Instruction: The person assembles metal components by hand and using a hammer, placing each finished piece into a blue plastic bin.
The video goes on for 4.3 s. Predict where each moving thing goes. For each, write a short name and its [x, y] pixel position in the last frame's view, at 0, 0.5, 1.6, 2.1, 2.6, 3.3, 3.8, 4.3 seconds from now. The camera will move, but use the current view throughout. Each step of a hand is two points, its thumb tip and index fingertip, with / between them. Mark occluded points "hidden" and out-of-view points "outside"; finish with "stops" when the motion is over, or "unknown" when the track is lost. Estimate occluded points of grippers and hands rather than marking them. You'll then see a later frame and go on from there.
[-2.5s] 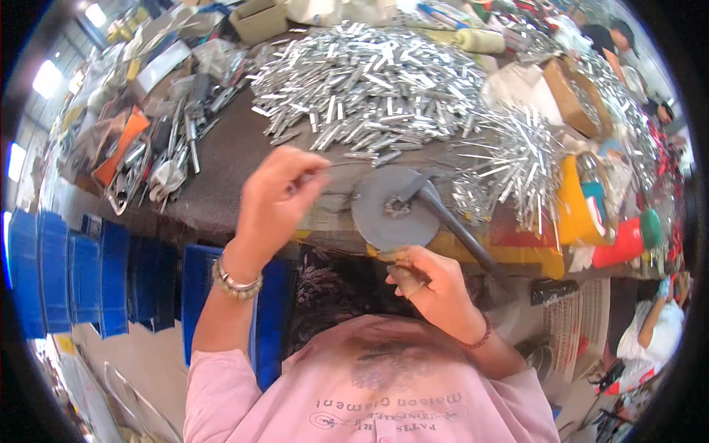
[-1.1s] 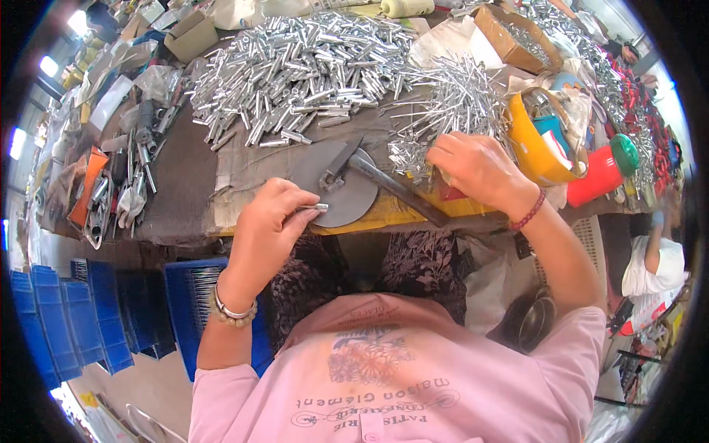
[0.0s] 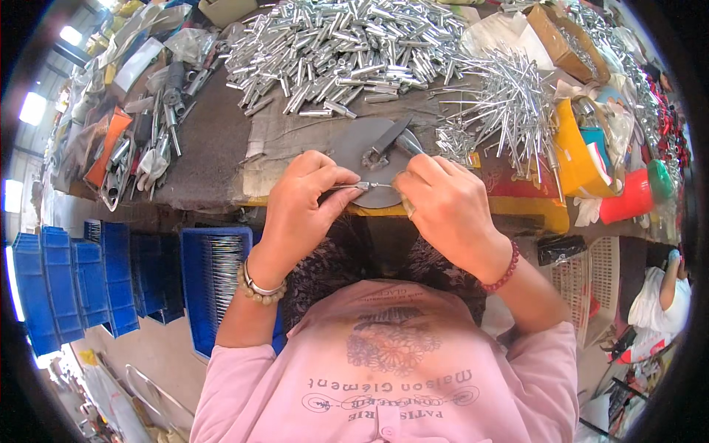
dark-handled hammer: [404, 140] [404, 140] [404, 140] [404, 140] [404, 140] [419, 162] [405, 142] [408, 141]
thin silver metal rod: [384, 185] [381, 187] [395, 183] [389, 182] [388, 184] [402, 181] [397, 179] hidden
left hand: [351, 194]/[350, 182] [354, 194]/[351, 181] [350, 194]/[350, 183] [353, 191]/[353, 181] [354, 192]/[356, 181] [353, 189]/[354, 178] [350, 191]/[355, 180] [356, 198]/[366, 182]
right hand: [410, 195]/[407, 189] [407, 193]/[403, 188] [472, 176]/[471, 170] [389, 187]/[392, 176] [385, 188]/[386, 179] [452, 194]/[442, 159] [435, 170]/[419, 140] [408, 175]/[406, 177]

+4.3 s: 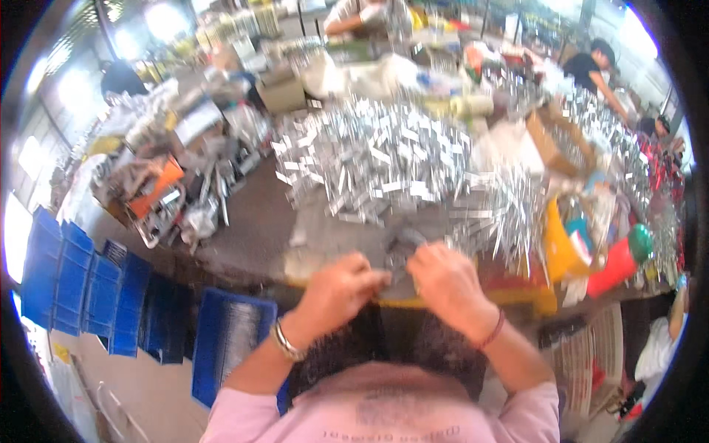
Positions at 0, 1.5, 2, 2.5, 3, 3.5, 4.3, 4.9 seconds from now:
short silver metal sleeve: [383, 281] [379, 283] [380, 299] [381, 303] [375, 300] [385, 303] [388, 292] [378, 282]
thin silver metal rod: hidden [393, 292] [392, 311] [392, 314] [436, 298] [425, 292] [422, 286] [413, 276]
left hand: [375, 289]/[385, 276] [367, 282]/[379, 273] [369, 306]/[375, 296] [372, 310]/[374, 301] [369, 307]/[367, 296] [377, 310]/[380, 300] [379, 300]/[385, 286] [372, 287]/[378, 277]
right hand: [419, 273]/[417, 274] [403, 307]/[395, 290] [402, 324]/[395, 310] [399, 324]/[396, 314] [435, 299]/[437, 292] [440, 286]/[439, 279] [423, 289]/[435, 281] [424, 274]/[426, 269]

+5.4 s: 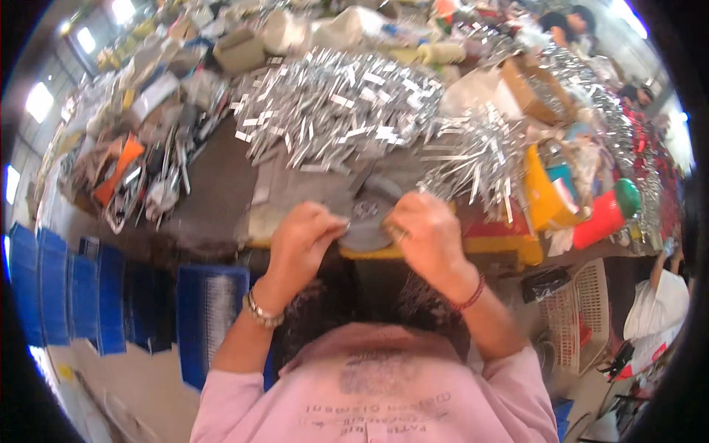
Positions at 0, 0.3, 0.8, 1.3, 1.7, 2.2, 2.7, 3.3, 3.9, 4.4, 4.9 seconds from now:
dark-handled hammer: [387, 187] [380, 191] [381, 215] [387, 215] [392, 217] [370, 234] [376, 229] [385, 212] [385, 202] stops
short silver metal sleeve: [342, 227] [344, 229] [344, 229] [344, 229] [343, 229] [345, 234] [347, 234] [346, 237] [345, 234] [337, 239] [223, 309]
thin silver metal rod: [370, 226] [371, 227] [374, 227] [374, 225] [376, 223] [390, 228] [384, 232] [377, 237] [363, 267] [351, 278] [243, 316]
left hand: [336, 231]/[340, 222] [338, 235]/[339, 225] [338, 237]/[334, 227] [338, 238]/[335, 228] [338, 240]/[334, 228] [341, 242]/[339, 231] [342, 241]/[339, 229] [341, 243]/[339, 232] [332, 252]/[328, 227] [339, 258]/[319, 227] [225, 303]/[214, 300]
right hand: [389, 225]/[392, 225] [399, 218]/[396, 200] [420, 243]/[400, 213] [412, 244]/[394, 219] [414, 250]/[403, 218] [415, 253]/[394, 225] [417, 254]/[393, 233] [411, 232]/[394, 204] [372, 291]/[367, 277] [365, 303]/[356, 288] [392, 244]/[388, 226]

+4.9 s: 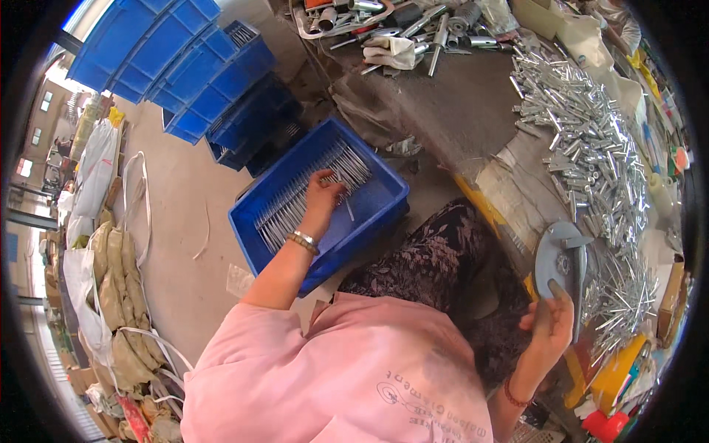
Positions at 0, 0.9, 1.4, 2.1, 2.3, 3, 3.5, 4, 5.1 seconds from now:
short silver metal sleeve: hidden hidden [549, 180] [539, 261] [541, 262] [536, 264] stops
left hand: [345, 184]/[335, 171] [329, 97]/[332, 101] [542, 183]/[545, 172] [531, 261]/[537, 250] [534, 261]/[541, 253] [529, 262]/[538, 256] stops
right hand: [543, 302]/[552, 285] [522, 306]/[527, 295] [541, 336]/[549, 330] [595, 319]/[597, 314] [590, 321]/[595, 318] [552, 307]/[554, 300] [552, 300]/[551, 294] [593, 328]/[595, 324] [557, 284]/[559, 279]

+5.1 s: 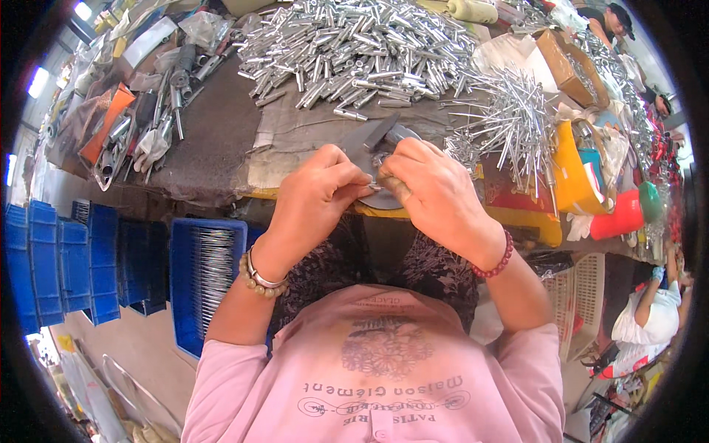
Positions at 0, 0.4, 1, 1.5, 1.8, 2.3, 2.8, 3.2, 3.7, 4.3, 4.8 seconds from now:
dark-handled hammer: [395, 135] [395, 135] [417, 161] [418, 177] [415, 152] stops
short silver metal sleeve: [371, 186] [366, 186] [372, 185] [373, 185] [369, 188] [362, 195] [292, 193] [219, 253] hidden hidden hidden
thin silver metal rod: [382, 188] [392, 189] [408, 191] [403, 188] [397, 191] [379, 234] [315, 239] [237, 258] hidden hidden hidden
left hand: [365, 192]/[361, 182] [357, 191]/[354, 182] [361, 190]/[359, 180] [360, 191]/[360, 179] [358, 194]/[360, 181] [357, 210]/[349, 174] [297, 213]/[275, 187] [216, 250]/[208, 248] [208, 236]/[198, 239] [278, 113]/[276, 95] [296, 116]/[298, 104]
right hand: [399, 181]/[394, 176] [393, 190]/[386, 184] [452, 193]/[445, 167] [445, 210]/[438, 180] [427, 211]/[423, 195] [382, 259]/[381, 247] [401, 228]/[396, 204] [413, 201]/[411, 180] [416, 207]/[415, 186] [403, 227]/[396, 213] [478, 216]/[472, 195]

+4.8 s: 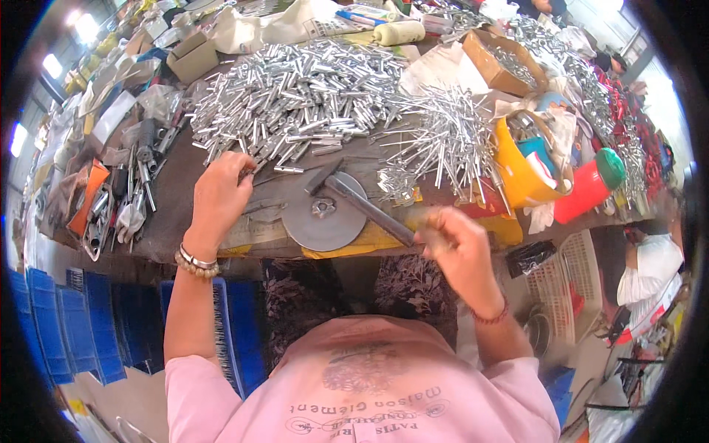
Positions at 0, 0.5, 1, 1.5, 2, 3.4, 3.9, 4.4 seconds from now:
short silver metal sleeve: [255, 168] [261, 180] [309, 223] [300, 231] [306, 227] stops
thin silver metal rod: hidden hidden [363, 213] [339, 231] [334, 227] [331, 228] [341, 225] [343, 225]
left hand: [247, 177]/[247, 166] [260, 188]/[252, 185] [305, 233]/[302, 218] [291, 236]/[297, 219] [304, 238]/[299, 224] stops
right hand: [425, 236]/[414, 218] [435, 176]/[431, 174] [367, 218]/[371, 208] [364, 234]/[357, 230] [360, 230]/[356, 228] [350, 223]/[344, 221] [394, 210]/[391, 195] [430, 205]/[427, 187]

